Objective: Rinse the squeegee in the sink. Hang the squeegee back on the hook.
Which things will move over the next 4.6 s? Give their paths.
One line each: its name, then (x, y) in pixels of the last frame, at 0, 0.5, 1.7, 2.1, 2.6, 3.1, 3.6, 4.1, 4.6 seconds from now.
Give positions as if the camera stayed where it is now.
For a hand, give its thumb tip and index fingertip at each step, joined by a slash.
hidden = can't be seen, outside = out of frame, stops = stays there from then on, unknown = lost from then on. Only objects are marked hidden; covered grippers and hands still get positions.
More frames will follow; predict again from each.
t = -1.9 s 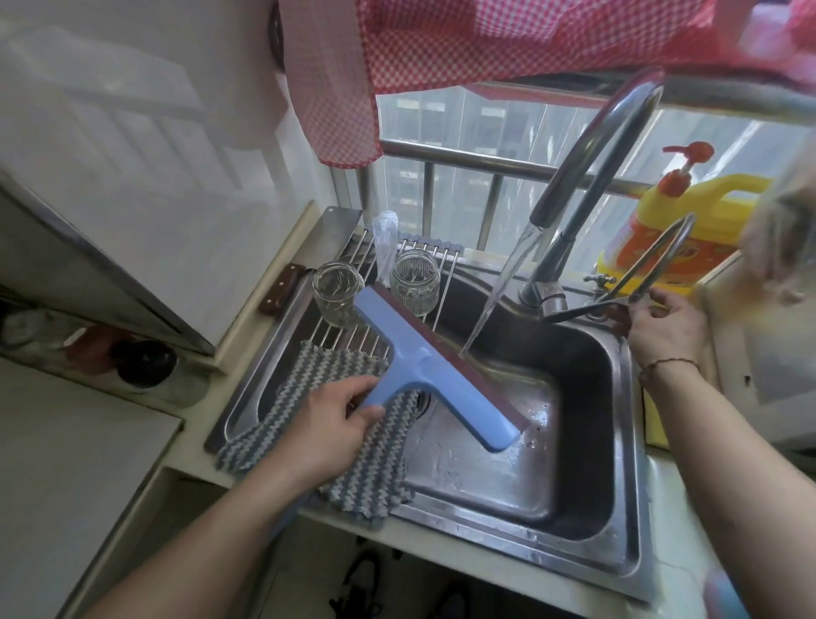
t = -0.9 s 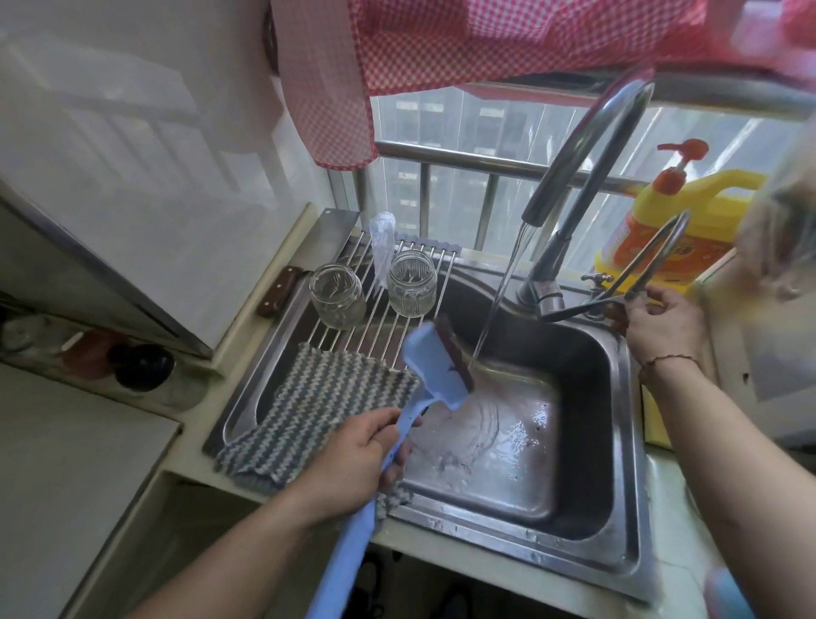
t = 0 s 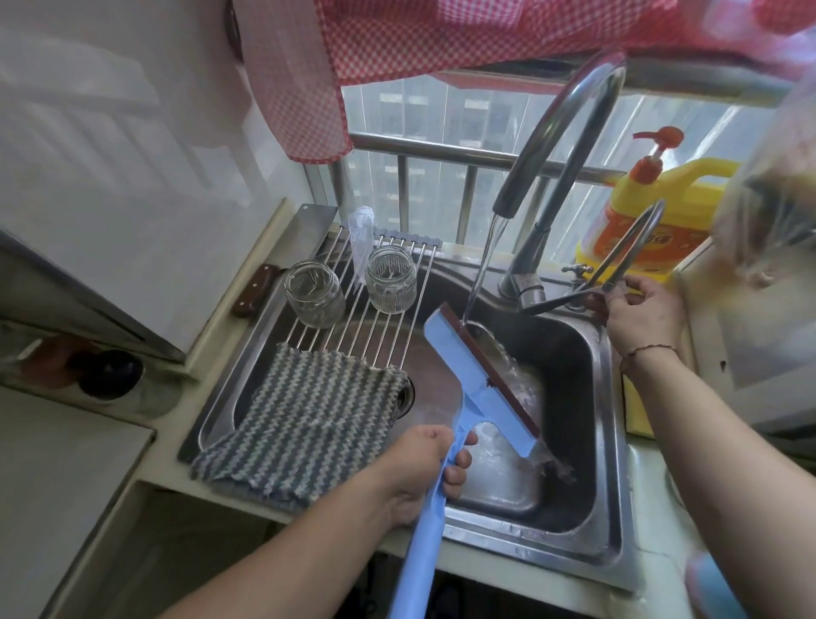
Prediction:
blue squeegee: (462, 429) (372, 391) (478, 486) (494, 488) (505, 484) (545, 461) (603, 443) outside hidden
left hand: (452, 446)/(476, 442) (368, 390)/(395, 395) (478, 463)/(497, 475) (497, 468)/(515, 483) (509, 466)/(525, 479) (540, 471)/(558, 430) (580, 448)/(602, 444) outside unknown
right hand: (611, 281)/(612, 274) (607, 275)/(611, 269) (453, 575)/(468, 543) (476, 559)/(492, 538) (485, 550)/(507, 514) (561, 545)/(521, 496) (633, 400)/(682, 409) (772, 581)/(773, 568) unknown

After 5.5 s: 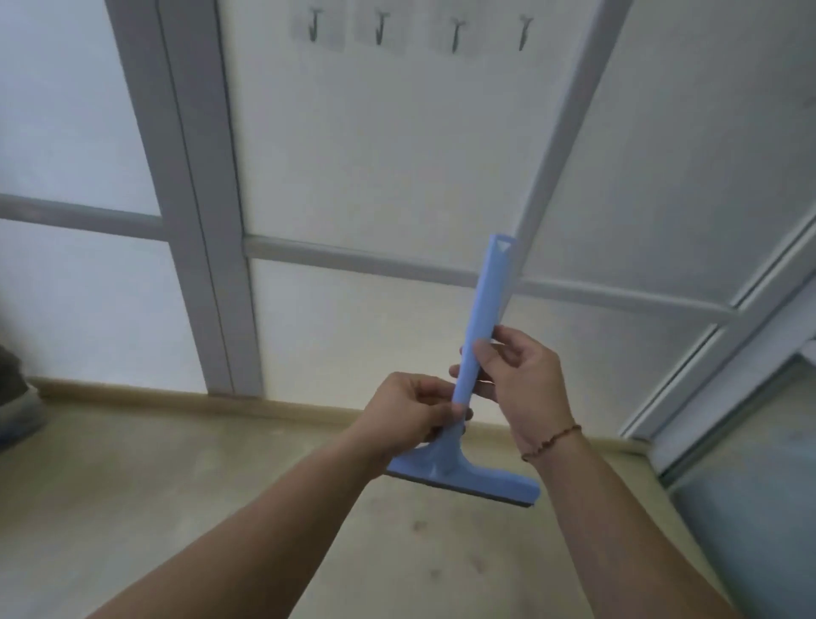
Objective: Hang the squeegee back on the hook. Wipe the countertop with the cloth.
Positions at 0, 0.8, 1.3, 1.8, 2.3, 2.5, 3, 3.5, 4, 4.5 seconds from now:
blue squeegee: (464, 389) (480, 213) (487, 214) (475, 217) hidden hidden hidden hidden hidden hidden
left hand: (459, 409)/(465, 408) (483, 219)/(485, 219) (484, 228)/(490, 226) (463, 280)/(446, 241) (93, 589)/(91, 557) outside unknown
right hand: (477, 342)/(475, 331) (489, 146)/(493, 142) (498, 154)/(499, 151) (484, 241)/(490, 218) (147, 565)/(129, 576) outside unknown

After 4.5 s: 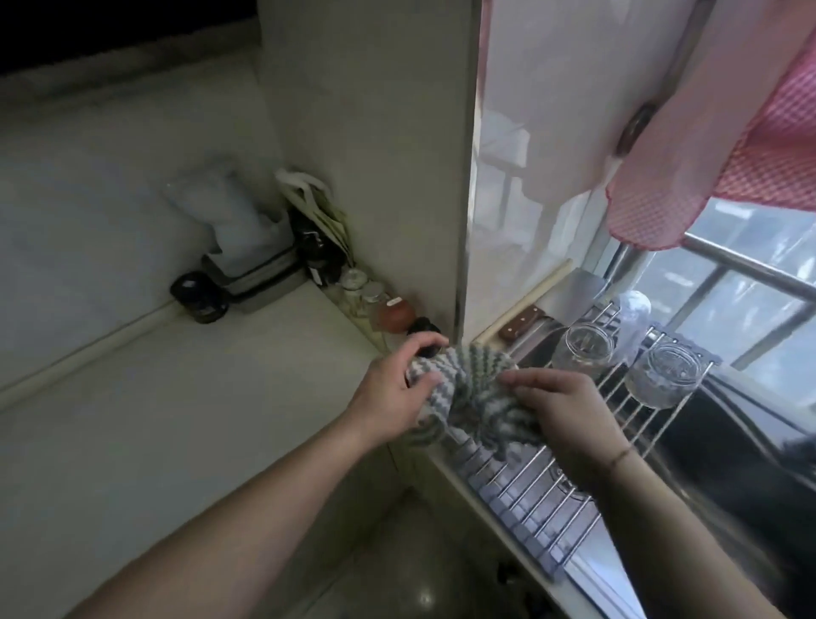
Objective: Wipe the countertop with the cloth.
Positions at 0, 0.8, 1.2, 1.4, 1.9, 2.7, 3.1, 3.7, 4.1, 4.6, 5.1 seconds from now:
gray and white striped cloth: (469, 396) (352, 459) (332, 404) (300, 423) (291, 432) (380, 415) (362, 421) (383, 361) (370, 371) (338, 400) (281, 442)
left hand: (440, 370)/(450, 347) (357, 390)/(353, 406) (291, 388)/(288, 402) (296, 391)/(288, 403) (274, 400)/(265, 413) (313, 445)/(360, 419) (322, 423)/(323, 371) (343, 342)/(355, 329) (336, 352)/(349, 350) (298, 377)/(319, 358) (243, 411)/(253, 404)
right hand: (524, 400)/(499, 394) (387, 472)/(388, 430) (384, 388)/(403, 393) (313, 460)/(331, 359) (276, 432)/(295, 415) (385, 355)/(380, 346) (386, 463)/(391, 409) (415, 396)/(411, 382) (397, 409)/(396, 389) (365, 443)/(357, 420) (297, 481)/(294, 462)

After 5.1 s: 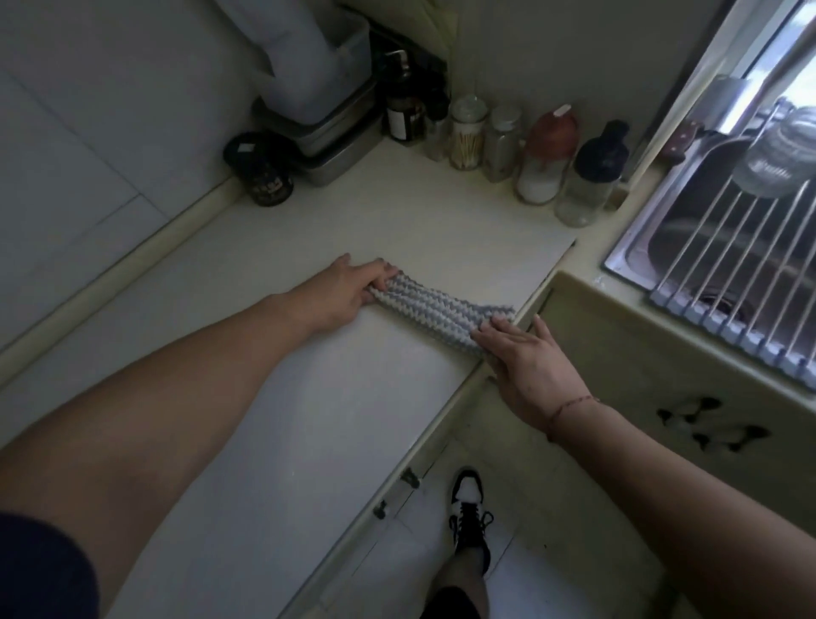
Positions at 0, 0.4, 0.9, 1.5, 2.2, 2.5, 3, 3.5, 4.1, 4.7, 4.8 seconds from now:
gray and white striped cloth: (437, 313) (388, 364) (345, 405) (290, 469) (198, 571) (166, 604) outside outside outside (218, 547) (269, 535)
left hand: (372, 290)/(378, 282) (320, 338)/(327, 333) (284, 373)/(288, 368) (232, 430)/(235, 426) (141, 522)/(148, 512) (109, 549)/(119, 538) (56, 588)/(79, 581) outside outside (201, 518)/(258, 515) (245, 486)/(308, 498)
right hand: (490, 345)/(471, 328) (441, 403)/(422, 383) (398, 452)/(384, 422) (337, 532)/(329, 493) outside/(241, 597) outside outside outside outside (204, 603)/(229, 528) (248, 599)/(258, 516)

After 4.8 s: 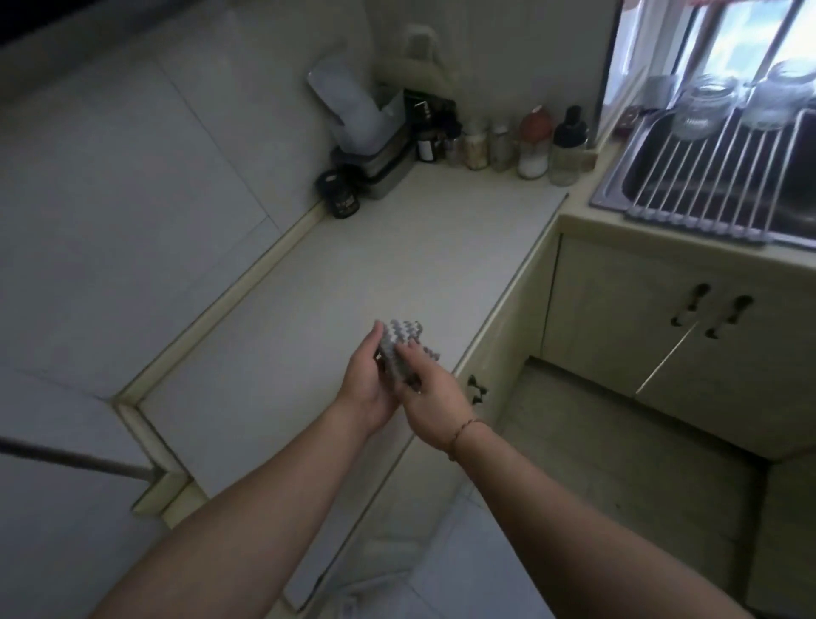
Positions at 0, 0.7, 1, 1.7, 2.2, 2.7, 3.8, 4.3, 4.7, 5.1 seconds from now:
gray and white striped cloth: (402, 351) (777, 162) outside outside outside hidden outside outside (808, 102) (719, 179)
left hand: (384, 323)/(419, 336) (814, 150)/(813, 155) outside outside outside outside outside outside (812, 54)/(809, 58) (699, 149)/(697, 134)
right hand: (398, 378)/(394, 340) outside/(808, 123) outside outside outside outside outside outside outside (756, 191)/(751, 188)

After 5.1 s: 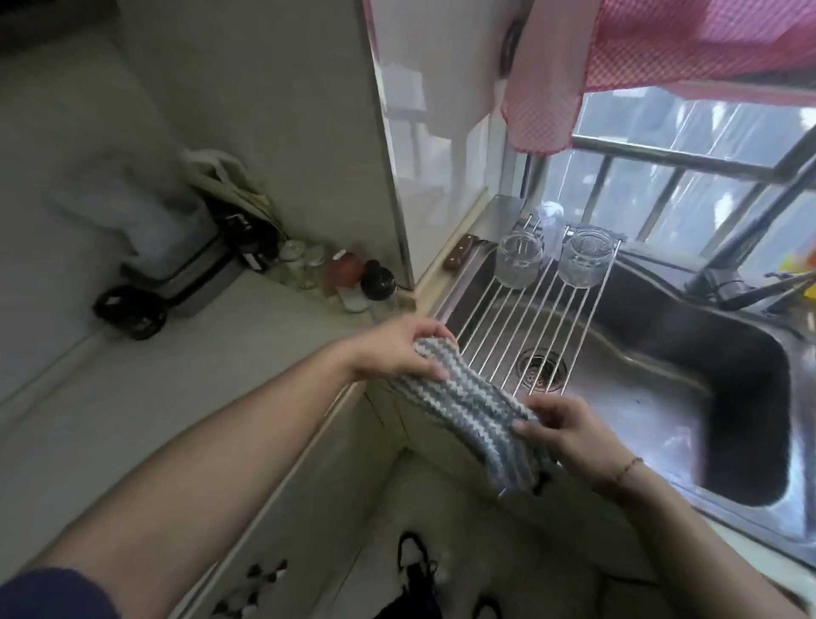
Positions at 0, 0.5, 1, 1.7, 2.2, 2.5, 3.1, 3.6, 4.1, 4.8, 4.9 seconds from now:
gray and white striped cloth: (472, 411) (347, 317) (333, 333) (299, 374) (236, 457) (179, 518) outside outside outside outside outside
left hand: (450, 378)/(457, 349) (304, 295)/(312, 290) (322, 319)/(329, 298) (294, 373)/(303, 341) (226, 458)/(239, 417) (171, 516)/(187, 469) outside/(75, 598) outside outside outside outside
right hand: (508, 428)/(503, 423) (385, 314)/(376, 307) (333, 356)/(343, 335) (301, 406)/(309, 383) (242, 500)/(239, 469) (175, 570)/(182, 530) outside outside outside outside outside

